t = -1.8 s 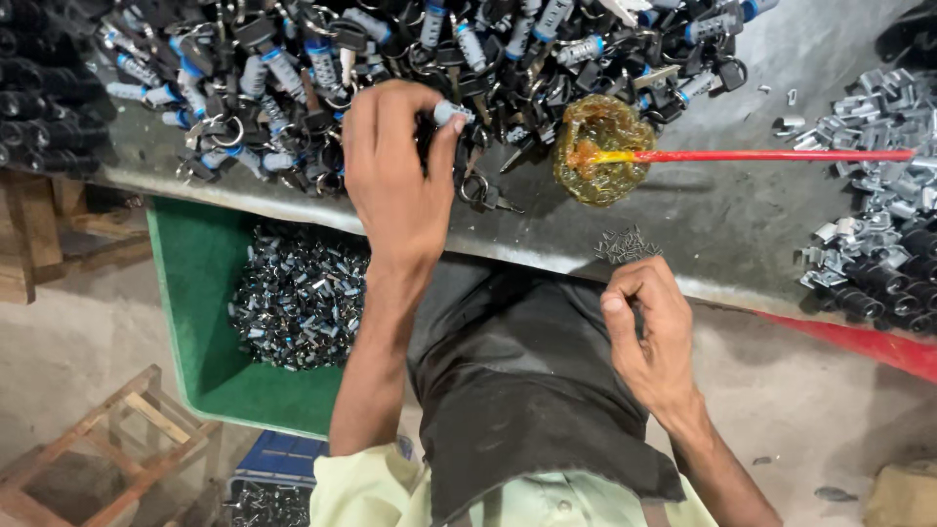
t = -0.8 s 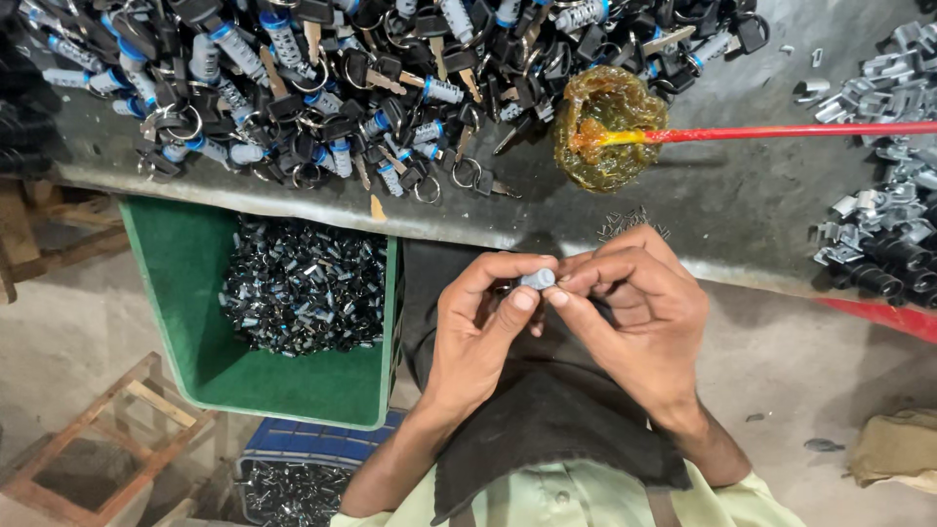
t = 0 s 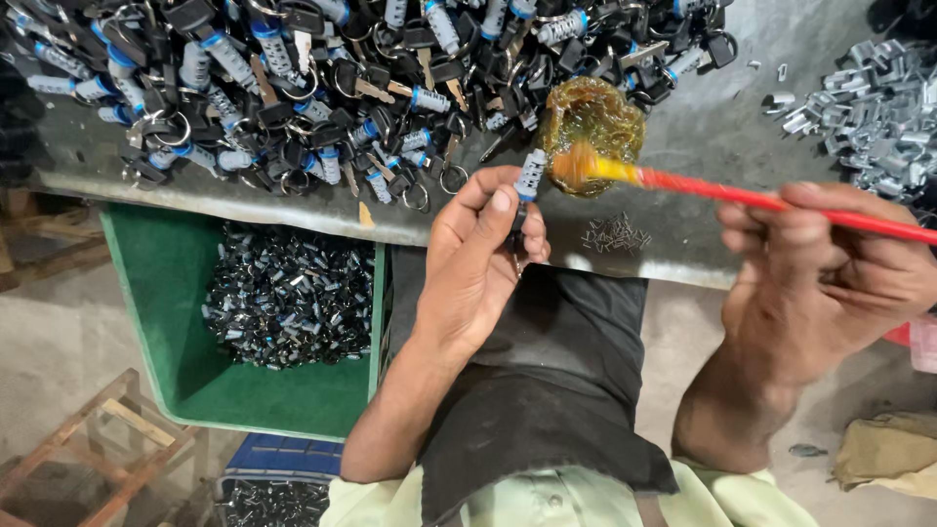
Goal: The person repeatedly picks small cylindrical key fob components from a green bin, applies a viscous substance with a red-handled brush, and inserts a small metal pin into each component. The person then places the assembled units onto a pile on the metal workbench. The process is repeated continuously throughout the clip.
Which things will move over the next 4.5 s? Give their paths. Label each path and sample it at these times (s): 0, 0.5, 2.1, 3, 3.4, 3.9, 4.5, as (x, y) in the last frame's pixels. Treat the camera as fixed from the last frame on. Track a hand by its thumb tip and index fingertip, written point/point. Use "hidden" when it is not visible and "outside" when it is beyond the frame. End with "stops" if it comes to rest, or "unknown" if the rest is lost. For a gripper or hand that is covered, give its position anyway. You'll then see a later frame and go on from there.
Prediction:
red-handled brush: (750, 199) (746, 157) stops
grey and blue lock cylinder with keys: hidden hidden hidden hidden hidden (513, 307) (536, 303)
left hand: (498, 201)/(516, 192) (373, 335)/(376, 314) unknown
right hand: (797, 204)/(802, 197) (686, 204)/(676, 188) (538, 279)/(547, 269) (578, 327)/(587, 323) (569, 331)/(573, 328) (592, 324)/(615, 322) (555, 324)/(567, 313)

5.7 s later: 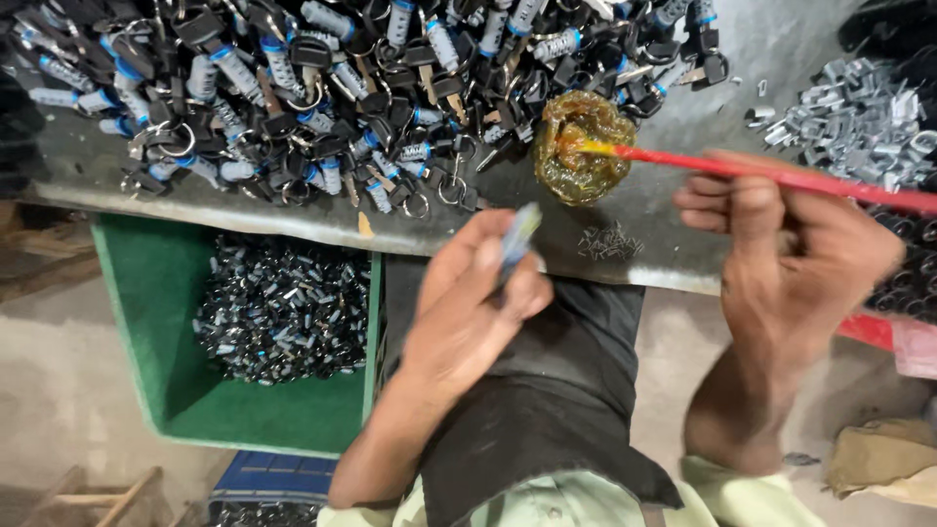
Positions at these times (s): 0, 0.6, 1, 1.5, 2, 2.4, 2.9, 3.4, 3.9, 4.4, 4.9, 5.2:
red-handled brush: (750, 174) (741, 133) (741, 133) (741, 133) (741, 133) (741, 133) (741, 133) (741, 133) (741, 133) (741, 133) (746, 184) (750, 180)
grey and blue lock cylinder with keys: hidden hidden (293, 50) (509, 295) (528, 255) (510, 269) (523, 279) (526, 272) (535, 281) (541, 292) (517, 226) (518, 200)
left hand: (475, 250)/(511, 226) (406, 77)/(445, 27) (331, 76)/(321, 70) (552, 305)/(551, 305) (541, 257)/(531, 265) (543, 274)/(536, 289) (541, 280)/(534, 278) (525, 282)/(538, 258) (529, 292)/(545, 273) (534, 300)/(553, 281) (502, 240)/(507, 222) (496, 210)/(512, 198)
right hand: (741, 198)/(720, 197) (578, 285)/(580, 248) (550, 285)/(550, 251) (562, 317)/(575, 307) (561, 280)/(565, 269) (554, 291)/(567, 285) (553, 295)/(564, 285) (547, 294)/(560, 282) (550, 296)/(563, 284) (551, 308)/(571, 291) (734, 183)/(739, 170) (731, 176)/(735, 166)

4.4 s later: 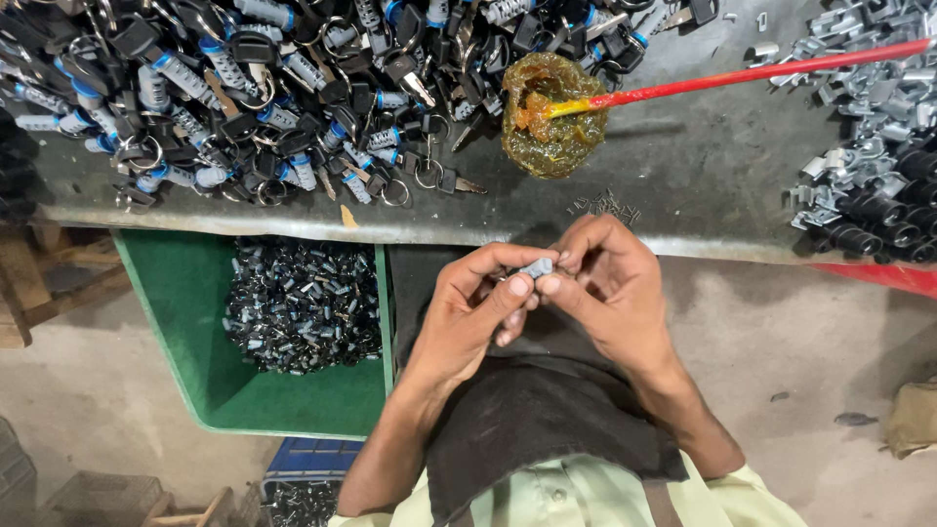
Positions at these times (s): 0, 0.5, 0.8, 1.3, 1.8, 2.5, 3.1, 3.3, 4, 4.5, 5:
red-handled brush: (729, 79) (738, 136) (740, 131) (712, 95) (712, 95) (712, 95) (712, 95) (712, 95) (729, 142) (707, 98) (707, 98)
grey and blue lock cylinder with keys: (536, 269) (501, 204) (500, 177) (477, 243) hidden hidden hidden hidden hidden hidden hidden
grey and blue lock cylinder with keys: (385, 155) (385, 155) (385, 155) (385, 155) (442, 202) (515, 264) (523, 278) (529, 282) (503, 186) (461, 266) hidden
left hand: (528, 279)/(548, 257) (485, 221)/(491, 201) (478, 190)/(496, 175) (452, 254)/(483, 236) (369, 207)/(355, 186) (498, 272)/(521, 254) (507, 286)/(533, 267) (512, 288)/(539, 269) (483, 202)/(500, 182) (436, 278)/(478, 245) (374, 212)/(364, 185)
right hand: (549, 285)/(568, 266) (723, 136)/(731, 120) (716, 130)/(722, 117) (659, 189)/(652, 168) (535, 228)/(538, 170) (541, 287)/(553, 278) (544, 292)/(553, 280) (545, 295)/(562, 276) (767, 147)/(766, 133) (654, 197)/(651, 170) (564, 266)/(565, 210)

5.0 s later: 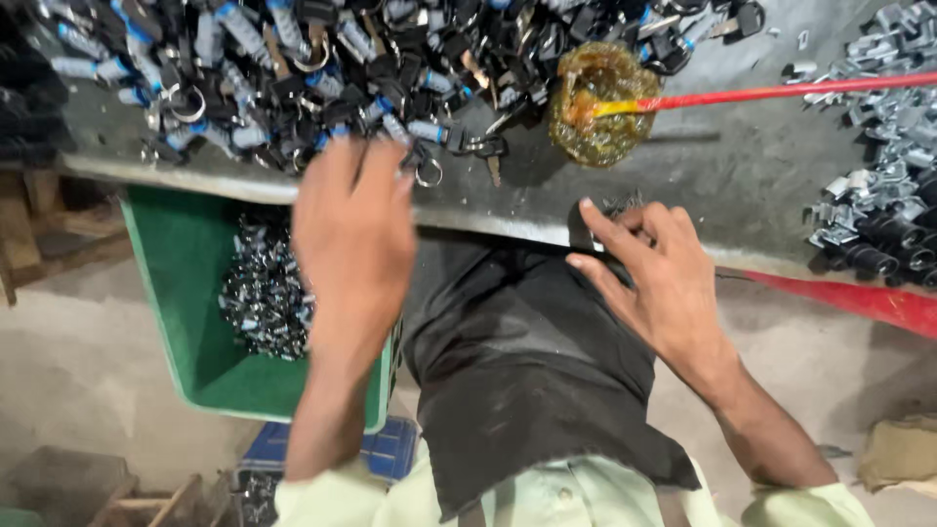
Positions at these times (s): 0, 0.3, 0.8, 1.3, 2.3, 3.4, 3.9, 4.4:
red-handled brush: (754, 95) (754, 95) (754, 95) (754, 95) (754, 95) (765, 165) (779, 157) (752, 111)
grey and blue lock cylinder with keys: (429, 132) (441, 141) (468, 226) (533, 252) (560, 256) (535, 166) (537, 187) hidden
left hand: (400, 193)/(394, 165) (434, 159)/(424, 132) (458, 230)/(478, 233) (556, 265)/(550, 261) (545, 270)/(564, 252) (508, 178)/(529, 169) (505, 187)/(533, 170) (419, 153)/(385, 144)
right hand: (581, 265)/(588, 209) (569, 267)/(581, 204) (573, 262)/(578, 209) (571, 281)/(582, 265) (569, 279)/(586, 266) (824, 173)/(826, 163) (805, 159)/(797, 152) (554, 237)/(563, 186)

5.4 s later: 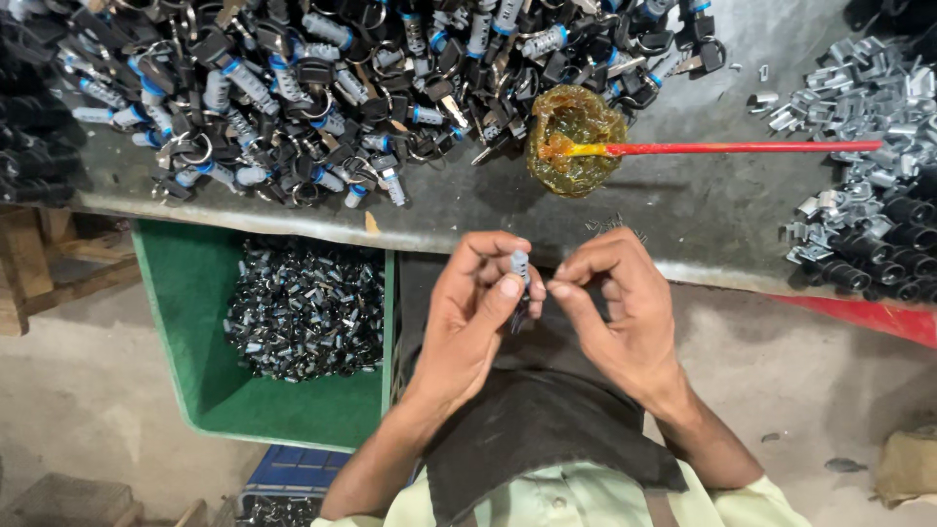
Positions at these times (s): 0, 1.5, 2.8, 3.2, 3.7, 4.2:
grey and blue lock cylinder with keys: (518, 272) (537, 303) hidden hidden hidden hidden
left hand: (512, 280)/(518, 254) (519, 303)/(538, 279) (336, 298)/(323, 286) (446, 204)/(429, 192) (433, 187)/(441, 161) (355, 147)/(353, 136)
right hand: (563, 285)/(576, 277) (610, 261)/(624, 227) (597, 285)/(593, 252) (591, 279)/(577, 253) (586, 275)/(568, 250) (585, 280)/(594, 271)

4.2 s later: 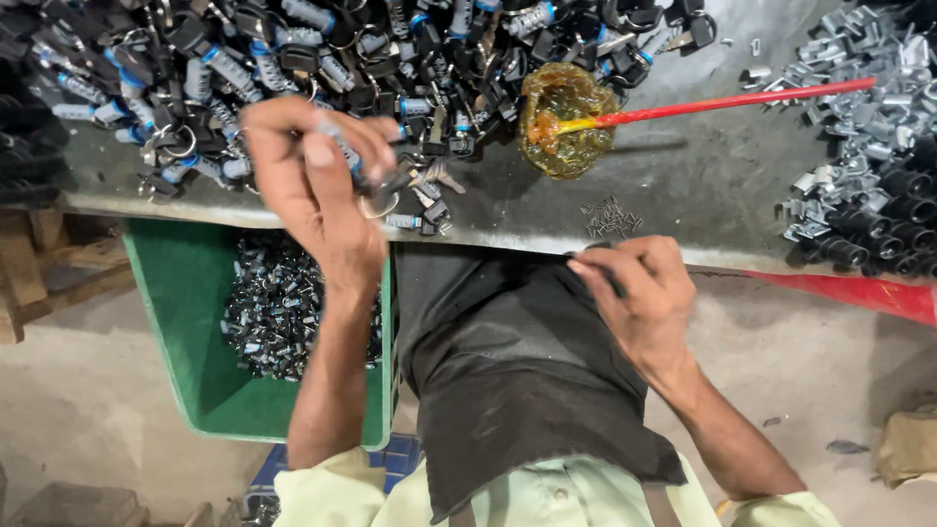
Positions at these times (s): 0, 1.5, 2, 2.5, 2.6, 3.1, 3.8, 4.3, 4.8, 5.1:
red-handled brush: (706, 104) (706, 104) (727, 145) (727, 140) (711, 118) (711, 118) (711, 118) (711, 118) (711, 125) (715, 168)
grey and blue lock cylinder with keys: (346, 155) (545, 299) (514, 230) (529, 206) (487, 260) hidden hidden hidden hidden hidden
grey and blue lock cylinder with keys: (406, 221) (406, 221) (406, 221) (406, 221) (406, 221) (404, 219) (523, 270) (534, 295) (517, 210) (520, 190)
left hand: (340, 132)/(338, 123) (530, 299)/(556, 289) (498, 242)/(503, 222) (498, 214)/(524, 200) (462, 264)/(496, 231) (407, 233)/(394, 209) (518, 285)/(530, 262) (526, 294)/(552, 276) (504, 224)/(514, 207) (497, 210)/(516, 200)
right hand: (581, 267)/(590, 257) (560, 314)/(592, 268) (742, 150)/(746, 142) (731, 155)/(720, 145) (667, 194)/(660, 174) (581, 265)/(570, 242) (547, 286)/(557, 274) (571, 292)/(594, 236) (723, 138)/(721, 131) (759, 158)/(766, 147)

